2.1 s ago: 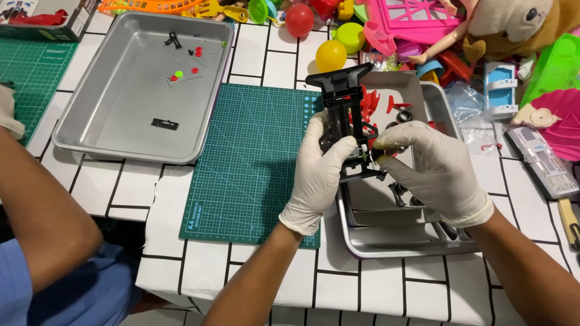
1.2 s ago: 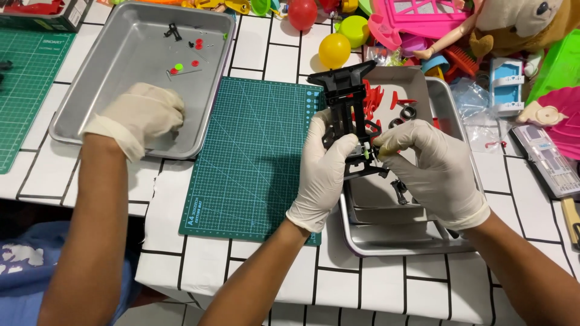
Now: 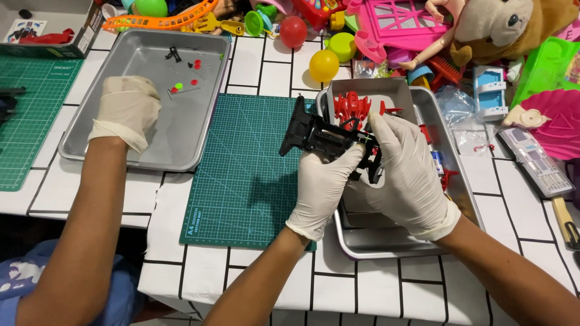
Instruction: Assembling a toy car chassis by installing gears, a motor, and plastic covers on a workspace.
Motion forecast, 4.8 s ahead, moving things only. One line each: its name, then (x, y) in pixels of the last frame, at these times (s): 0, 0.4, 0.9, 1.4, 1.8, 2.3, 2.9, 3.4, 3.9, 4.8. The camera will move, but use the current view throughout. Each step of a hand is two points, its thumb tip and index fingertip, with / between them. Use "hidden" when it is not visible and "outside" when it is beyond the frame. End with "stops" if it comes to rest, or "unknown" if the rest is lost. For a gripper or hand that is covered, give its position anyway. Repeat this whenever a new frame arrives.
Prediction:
black toy car chassis: (328, 139) (330, 140) (332, 139) (324, 124) (342, 129) (331, 125) (336, 132) (334, 134) (335, 140) (342, 138)
black toy wheel: hidden hidden hidden (384, 136) (383, 135) (371, 148) (376, 141) (374, 139) (374, 141) (378, 134)
left hand: (363, 142)/(357, 125) (365, 144)/(359, 126) (360, 144)/(357, 130) (338, 137)/(332, 121) (371, 149)/(357, 127) (359, 140)/(347, 122) (369, 144)/(358, 127) (368, 140)/(360, 124) (366, 146)/(357, 130) (373, 153)/(361, 130)
right hand: (359, 172)/(374, 114) (358, 173)/(373, 118) (353, 174)/(376, 112) (408, 131)/(386, 123) (381, 143)/(378, 129) (368, 159)/(362, 138) (374, 147)/(376, 125) (378, 145)/(372, 128) (377, 142)/(371, 127) (382, 138)/(381, 124)

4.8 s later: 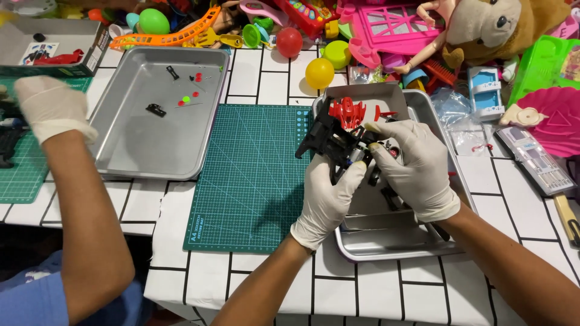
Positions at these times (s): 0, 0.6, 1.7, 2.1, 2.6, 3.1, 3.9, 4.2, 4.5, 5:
black toy car chassis: (335, 142) (348, 140) (343, 135) (324, 132) (322, 137) (317, 151) (328, 143) stops
black toy wheel: (371, 137) (377, 133) (370, 131) (351, 123) (340, 114) (327, 129) (352, 114) (362, 115) (361, 113) (354, 119)
black toy wheel: (393, 152) hidden hidden (393, 151) (385, 136) (366, 154) (369, 158) (368, 163) (369, 162) (364, 165)
left hand: (365, 155)/(353, 134) (377, 158)/(364, 143) (357, 147)/(346, 129) (340, 148)/(343, 140) (351, 155)/(350, 155) (361, 154)/(319, 108) (354, 157)/(353, 140) (352, 151)/(352, 136) (353, 152)/(350, 137) (344, 148)/(335, 125)
right hand: (375, 141)/(372, 127) (385, 136)/(379, 120) (381, 144)/(369, 120) (394, 157)/(390, 138) (386, 146)/(384, 127) (365, 164)/(367, 141) (365, 163)/(369, 142) (365, 167)/(370, 149) (381, 155)/(373, 150) (363, 166)/(366, 151)

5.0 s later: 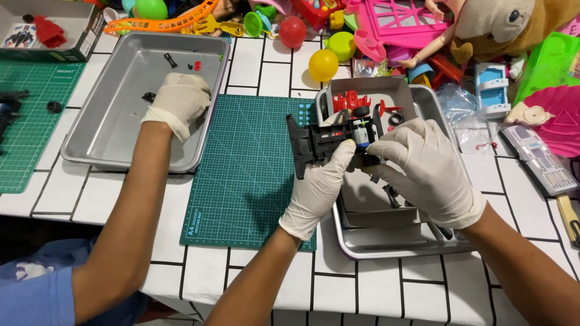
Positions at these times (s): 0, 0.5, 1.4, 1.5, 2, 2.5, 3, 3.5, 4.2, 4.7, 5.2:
black toy car chassis: (332, 139) (336, 142) (328, 151) (330, 152) (332, 151) (334, 151) (331, 141) (327, 141) (331, 141) (348, 110) (348, 112)
black toy wheel: (361, 112) (367, 109) (353, 125) (355, 126) (356, 124) (356, 122) (358, 121) (365, 141) (368, 152) hidden hidden
black toy wheel: (371, 160) (374, 159) (371, 169) (372, 170) (370, 168) (370, 164) (356, 164) (342, 176) (335, 180) hidden hidden
black tire with silver rim: (396, 120) (396, 120) (396, 120) (396, 120) (396, 120) (396, 120) (396, 120) (396, 132) (389, 131) stops
left hand: (350, 143)/(340, 118) (353, 144)/(351, 124) (354, 145)/(346, 116) (354, 149)/(348, 116) (358, 149)/(348, 113) (356, 149)/(346, 111) (341, 138)/(335, 111) (340, 134)/(331, 124) (343, 134)/(336, 124) (363, 147)/(351, 114) (366, 147)/(353, 111)
right hand: (368, 162)/(372, 146) (367, 160)/(374, 147) (366, 170)/(372, 154) (367, 171)/(373, 159) (365, 175)/(372, 156) (366, 170)/(370, 153) (400, 123)/(401, 113) (404, 134)/(408, 129) (367, 162)/(359, 143) (376, 139)/(375, 120) (379, 135)/(377, 118)

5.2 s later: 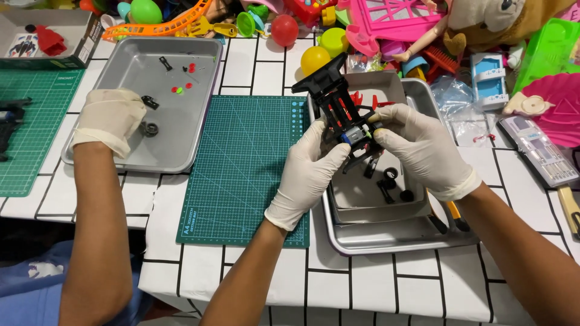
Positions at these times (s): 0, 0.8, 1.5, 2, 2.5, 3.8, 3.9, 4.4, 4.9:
black toy car chassis: (339, 109) (347, 98) (350, 96) (351, 93) (355, 87) (341, 103) (343, 99) (349, 95) (365, 106)
black toy wheel: hidden hidden (336, 137) (336, 134) (335, 123) (321, 130) (323, 127) (335, 137) (352, 147)
black tire with silver rim: (376, 127) (378, 123) (380, 121) (381, 119) (383, 118) (364, 135) (367, 133) (377, 121) hidden
left hand: (357, 143)/(344, 108) (340, 142)/(338, 113) (342, 144)/(336, 112) (341, 144)/(330, 108) (330, 133)/(325, 126) (319, 132)/(323, 126) (320, 131)/(323, 123) (327, 134)/(330, 126) (353, 144)/(347, 136)
right hand: (371, 131)/(369, 114) (383, 126)/(375, 113) (384, 126)/(377, 112) (384, 126)/(377, 111) (382, 129)/(383, 108) (364, 149)/(365, 125) (367, 145)/(369, 121) (379, 129)/(377, 110) (369, 129)/(373, 118)

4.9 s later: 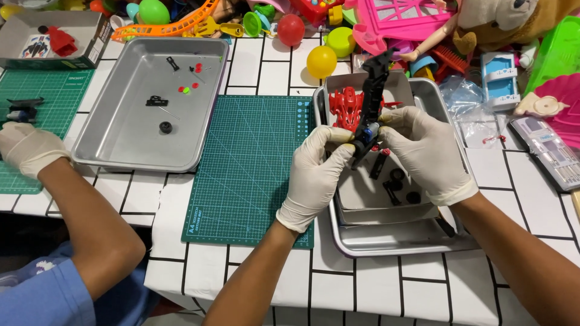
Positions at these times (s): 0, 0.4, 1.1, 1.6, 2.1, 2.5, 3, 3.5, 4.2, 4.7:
black toy car chassis: (371, 107) (377, 119) (322, 118) (322, 121) (335, 115) (330, 127) (325, 126) (322, 122) (324, 120) (328, 123)
black toy wheel: hidden hidden (356, 136) (351, 144) (355, 142) (344, 160) (340, 155) (339, 151) (338, 154) (343, 155)
black toy wheel: (357, 148) (369, 156) hidden hidden hidden hidden hidden hidden hidden hidden
black tire with silver rim: hidden hidden (383, 122) (390, 123) (395, 124) (395, 124) (395, 124) (395, 124) hidden hidden
narrow black plastic clip: (391, 193) (391, 193) (391, 193) (391, 193) (391, 193) (391, 193) (391, 193) (391, 192) (365, 138) (341, 133)
flat black plastic cover: (378, 166) (378, 166) (378, 166) (378, 166) (378, 166) (372, 171) (364, 178) stops
left hand: (358, 145)/(352, 137) (367, 155)/(361, 145) (316, 127)/(317, 114) (320, 128)/(318, 113) (329, 121)/(324, 102) (317, 129)/(313, 115) (320, 133)/(325, 114) (320, 140)/(324, 113) (328, 140)/(332, 111) (335, 146)/(331, 144)
right hand: (375, 130)/(378, 119) (387, 129)/(386, 119) (384, 123)/(377, 116) (394, 136)/(401, 136) (379, 165)/(383, 156) (387, 153)/(392, 147) (376, 171)/(375, 167) (391, 184)/(392, 180) (383, 129)/(377, 123) (350, 142)/(346, 110)

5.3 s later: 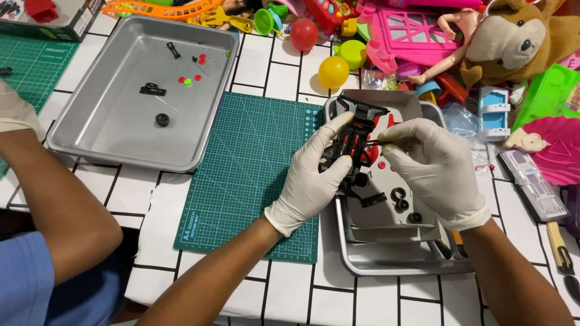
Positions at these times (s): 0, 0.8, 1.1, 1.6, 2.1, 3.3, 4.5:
narrow black plastic clip: (373, 143) (356, 143) stops
left hand: (347, 157)/(348, 116) (339, 152)/(345, 129) (336, 151)/(346, 131) (333, 148)/(343, 129) (335, 150)/(344, 129) (334, 145)/(344, 125) (333, 145)/(341, 123)
right hand: (383, 146)/(383, 137) (370, 146)/(370, 142) (370, 147)/(368, 140) (372, 142)/(368, 137) (363, 157)/(363, 146) (370, 143)/(372, 140) (368, 142)/(365, 133)

